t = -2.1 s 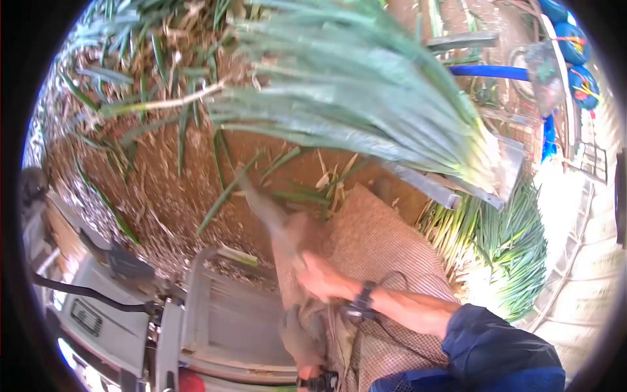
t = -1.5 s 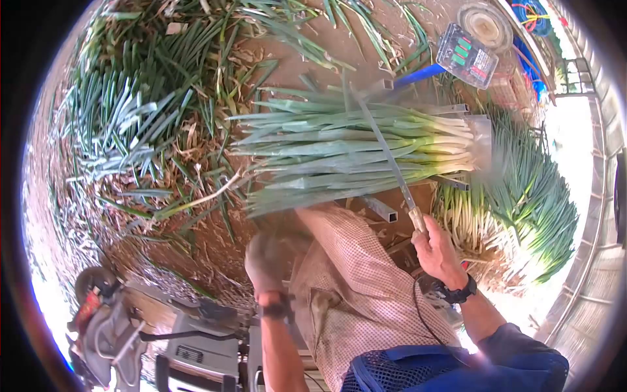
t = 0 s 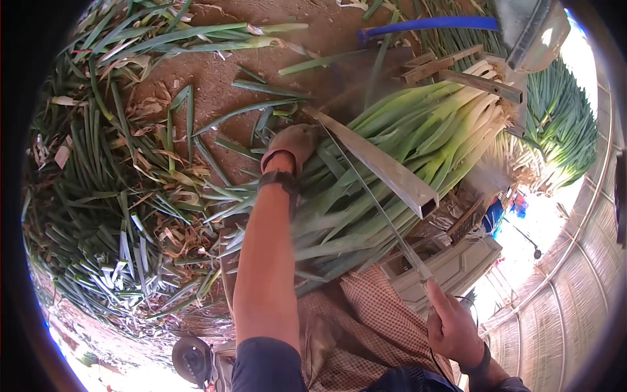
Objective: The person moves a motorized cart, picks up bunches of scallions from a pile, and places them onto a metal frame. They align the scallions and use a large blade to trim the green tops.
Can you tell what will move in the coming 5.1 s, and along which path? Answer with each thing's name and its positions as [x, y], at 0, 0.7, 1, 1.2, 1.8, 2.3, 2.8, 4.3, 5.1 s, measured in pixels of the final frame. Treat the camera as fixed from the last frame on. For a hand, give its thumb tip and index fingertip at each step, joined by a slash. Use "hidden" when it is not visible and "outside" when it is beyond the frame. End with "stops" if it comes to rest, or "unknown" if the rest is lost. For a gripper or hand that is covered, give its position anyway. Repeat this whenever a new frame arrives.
long knife: [377, 206] [366, 202] [346, 180] [375, 220] [354, 195] [364, 215] [383, 251] hidden hidden
bunch of green scallion tops: [313, 227] [319, 219] [320, 227] [329, 227] [329, 238] [330, 244] [328, 245] [319, 251] [188, 326]
left hand: [311, 133]/[308, 135] [317, 154]/[325, 145] [319, 174]/[324, 170] [323, 164]/[329, 162] [314, 177]/[319, 174] [311, 177]/[315, 174] [314, 192]/[316, 189] [295, 213]/[297, 209] [144, 305]/[148, 290]
right hand: [433, 320]/[432, 279] [405, 303]/[406, 256] [386, 269]/[384, 226] [415, 315]/[414, 276] [390, 271]/[385, 234] [397, 273]/[392, 242] [397, 293]/[401, 285] [357, 245]/[353, 234] [177, 338]/[175, 330]

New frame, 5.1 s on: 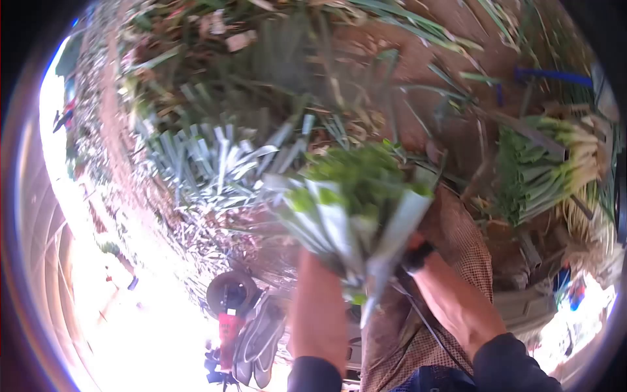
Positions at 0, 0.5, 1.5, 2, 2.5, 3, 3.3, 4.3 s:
long knife: hidden hidden [480, 185] [503, 249] [494, 241] [428, 194] hidden hidden
bunch of green scallion tops: [353, 206] [196, 153] hidden hidden hidden hidden hidden hidden
left hand: [315, 167]/[320, 161] [205, 225]/[208, 214] [420, 225]/[417, 219] [488, 212]/[489, 192] [484, 223]/[483, 219] [325, 228]/[310, 208] [412, 282]/[407, 265] [553, 319]/[548, 313]
right hand: [363, 194]/[360, 190] [407, 197]/[405, 204] [466, 229]/[467, 228] [506, 291]/[510, 283] [493, 256]/[496, 252] [463, 268]/[465, 266] [507, 301]/[502, 302] [550, 309]/[548, 310]

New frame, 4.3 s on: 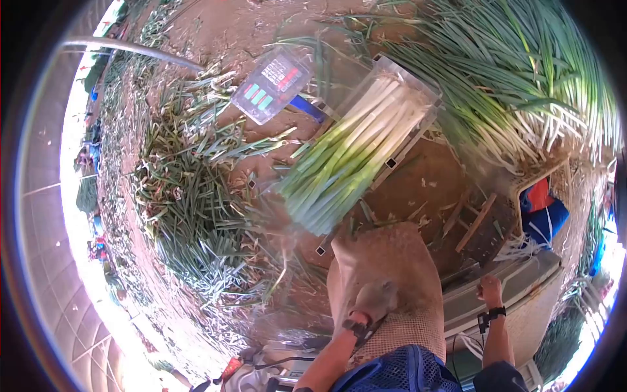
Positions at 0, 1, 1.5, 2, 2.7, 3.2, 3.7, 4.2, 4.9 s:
thick leafy scallion: hidden hidden hidden [418, 96] [449, 87] stops
left hand: [395, 291]/[391, 287] [390, 232]/[387, 235] [420, 224]/[418, 230] [419, 218]/[417, 226] [366, 186]/[362, 185] [407, 217]/[405, 215] [419, 209]/[419, 211] [437, 217]/[435, 223] [490, 133]/[487, 137]
right hand: [481, 277]/[479, 280] [404, 136]/[406, 137] [385, 144]/[385, 142] [470, 79]/[469, 74] [456, 102]/[454, 101] [469, 162]/[470, 165] [499, 153]/[500, 158] [516, 141]/[517, 144] [516, 143]/[518, 147]

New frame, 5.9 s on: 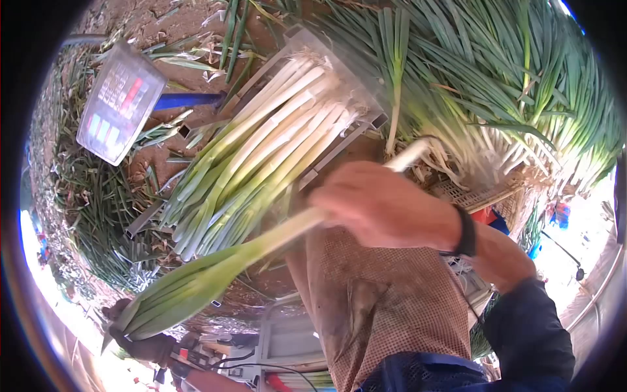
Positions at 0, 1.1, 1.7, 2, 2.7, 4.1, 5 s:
slender leafy scallion: [255, 250] [242, 221] [227, 191] [225, 186] [216, 196] hidden hidden
metal end plate: [341, 71] [341, 71] [341, 71] [341, 71] [341, 71] [341, 71] [406, 66]
left hand: [116, 323]/[112, 307] [140, 288]/[146, 280] [165, 280]/[158, 275] [163, 258]/[161, 251] [159, 255]/[169, 254] [208, 189]/[197, 176] [238, 147]/[228, 137]
right hand: [331, 216]/[332, 215] [304, 185]/[296, 177] [278, 124]/[281, 126] [274, 129]/[275, 122] [189, 265]/[189, 262] [270, 158]/[274, 153] [417, 62]/[427, 68]

